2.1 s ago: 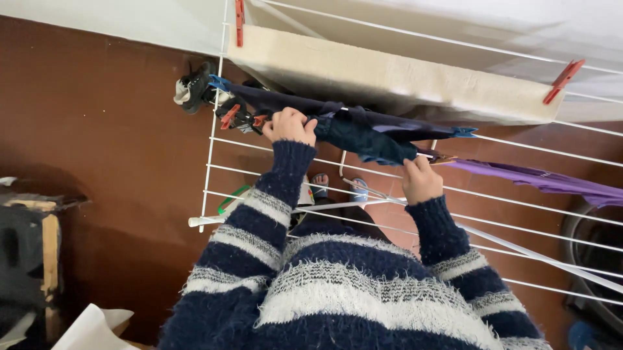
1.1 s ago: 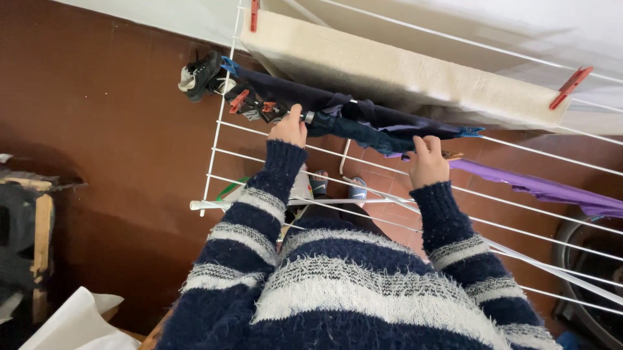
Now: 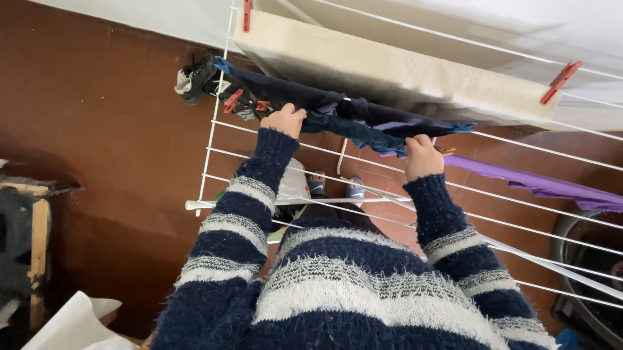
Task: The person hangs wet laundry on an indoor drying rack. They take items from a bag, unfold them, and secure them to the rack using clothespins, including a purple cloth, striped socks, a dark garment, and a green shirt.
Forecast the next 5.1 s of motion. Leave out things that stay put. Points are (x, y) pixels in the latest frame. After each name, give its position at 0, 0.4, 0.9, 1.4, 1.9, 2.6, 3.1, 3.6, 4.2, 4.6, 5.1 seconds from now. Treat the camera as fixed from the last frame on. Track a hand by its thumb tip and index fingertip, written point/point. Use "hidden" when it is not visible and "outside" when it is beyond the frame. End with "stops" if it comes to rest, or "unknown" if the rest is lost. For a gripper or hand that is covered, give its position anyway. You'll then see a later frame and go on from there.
left hand: (301, 119)/(302, 118) (308, 121)/(315, 108) (319, 117)/(310, 104) (315, 116)/(303, 104) (294, 107)/(284, 103) (329, 124)/(331, 120) (331, 125)/(333, 116) (326, 127)/(326, 119) (322, 130)/(329, 116) (336, 125)/(335, 117) (339, 122)/(338, 116)
right hand: (407, 145)/(408, 141) (422, 185)/(422, 168) (409, 156)/(410, 145) (411, 147)/(413, 150) (412, 147)/(413, 148) (405, 156)/(410, 137) (394, 143)/(391, 132) (414, 150)/(412, 147) (416, 154)/(413, 146) (414, 152)/(416, 139) (391, 150)/(398, 139)

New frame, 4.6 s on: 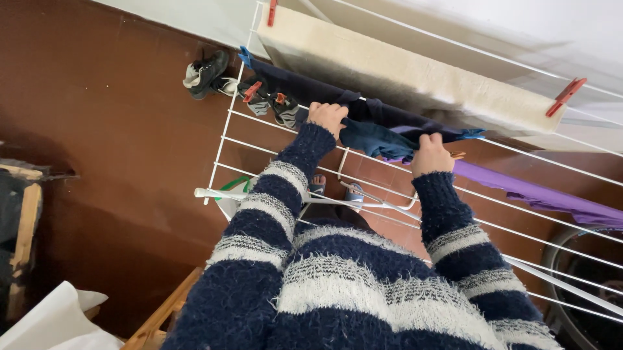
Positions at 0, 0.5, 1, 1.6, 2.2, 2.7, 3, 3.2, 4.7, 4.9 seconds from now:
dark teal garment: (374, 139) (369, 135) (361, 133) (369, 141) (379, 145) (382, 144) (369, 139) stops
light blue clothespin: hidden (405, 156) (396, 139) (402, 148) (429, 151) (436, 159) (395, 140) (370, 127) (357, 119) (359, 120)
left hand: (345, 126)/(344, 117) (348, 123)/(347, 117) (332, 122)/(336, 116) (356, 137)/(355, 128) (357, 133)/(356, 126) (354, 131)/(351, 125) (355, 130)/(352, 125) (356, 128)/(354, 124) stops
right hand: (420, 155)/(423, 143) (401, 150)/(408, 140) (390, 146)/(393, 134) (394, 149)/(397, 145) (416, 158)/(427, 143) (436, 170)/(441, 149) (396, 152)/(400, 142) (375, 135)/(381, 123) (360, 121)/(365, 113) (361, 121)/(365, 112)

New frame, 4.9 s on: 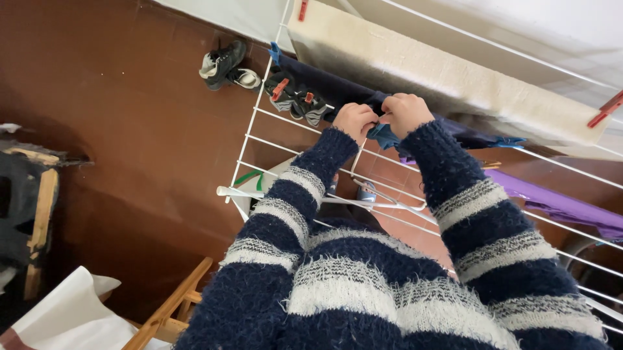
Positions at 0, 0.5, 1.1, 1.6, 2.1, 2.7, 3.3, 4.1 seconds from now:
light blue clothespin: (381, 120) (381, 121) (366, 126) stops
left hand: (375, 124)/(377, 120) (371, 125)/(373, 120) (347, 126)/(353, 115) (338, 127)/(347, 115) (298, 179)/(296, 171) (331, 342)/(326, 342) (312, 326)/(311, 322) (294, 221)/(282, 216)
right hand: (381, 119)/(386, 110) (375, 139)/(380, 105) (423, 158)/(424, 144) (426, 161)/(434, 142) (407, 196)/(410, 182) (350, 276)/(347, 276) (314, 273)/(313, 271) (284, 189)/(287, 181)

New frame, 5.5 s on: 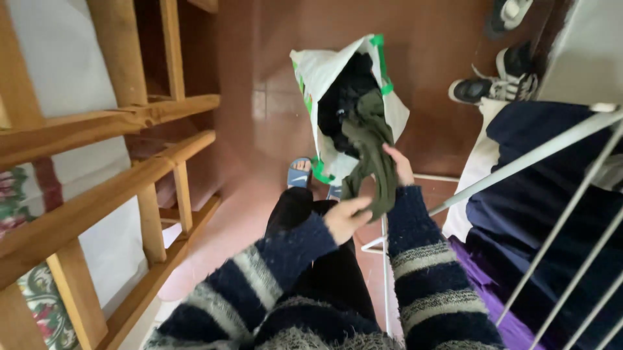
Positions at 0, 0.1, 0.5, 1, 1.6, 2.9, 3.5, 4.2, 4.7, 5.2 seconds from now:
olive green shirt: (373, 151) (375, 156) (378, 176) (364, 304) outside outside (425, 318) (328, 286) (342, 263) (314, 301)
left hand: (375, 209)/(375, 195) (365, 224)/(366, 209) (387, 226)/(366, 165) (463, 267)/(458, 250) unknown
right hand: (389, 148)/(373, 150) (382, 148)/(373, 150) (370, 205)/(380, 182) (391, 274)/(447, 237) outside outside outside (594, 322)/(609, 306) (616, 237)/outside outside

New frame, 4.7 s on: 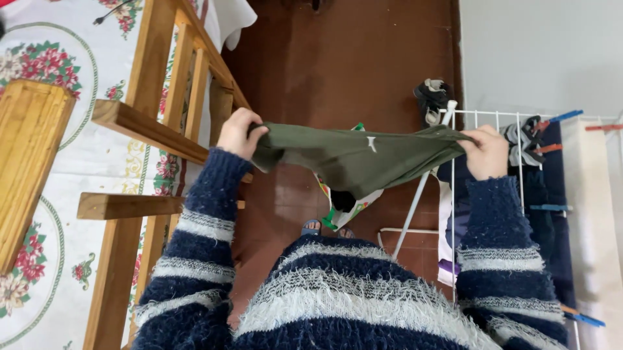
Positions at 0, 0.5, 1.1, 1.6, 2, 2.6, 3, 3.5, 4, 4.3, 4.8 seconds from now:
olive green shirt: (358, 157) (351, 144) (343, 158) (374, 46) (335, 179) (330, 187) (329, 227) (267, 327) outside outside outside
left hand: (265, 126)/(260, 122) (248, 120)/(252, 118) (257, 124)/(251, 121) (234, 55)/(235, 59) (240, 143)/(238, 128) (246, 206)/(247, 197) (242, 241)/(248, 228) outside outside outside outside
right hand: (458, 139)/(459, 133) (469, 130)/(466, 128) (431, 126)/(434, 126) (533, 23)/(551, 6) (437, 118)/(433, 129) (415, 183)/(409, 175) (408, 173)/(408, 166) (281, 309)/(271, 311) outside outside outside

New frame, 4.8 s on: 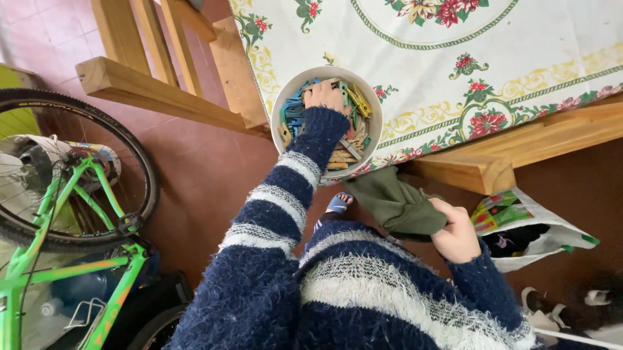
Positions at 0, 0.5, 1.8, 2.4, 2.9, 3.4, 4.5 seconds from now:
olive green shirt: (399, 204) (393, 207) (385, 218) (412, 215) (521, 299) outside outside
bunch of green clothespins: (348, 99) (345, 91) (346, 95) (388, 175) (519, 286) outside outside
left hand: (347, 109)/(334, 104) (345, 101)/(333, 93) (351, 102)/(341, 106) (381, 193)/(397, 153) (527, 306)/(527, 284) (608, 301)/outside outside
right hand: (417, 214)/(413, 213) (412, 215)/(408, 213) (406, 225)/(403, 218) (433, 214)/(433, 205) (506, 288)/(513, 283) outside outside

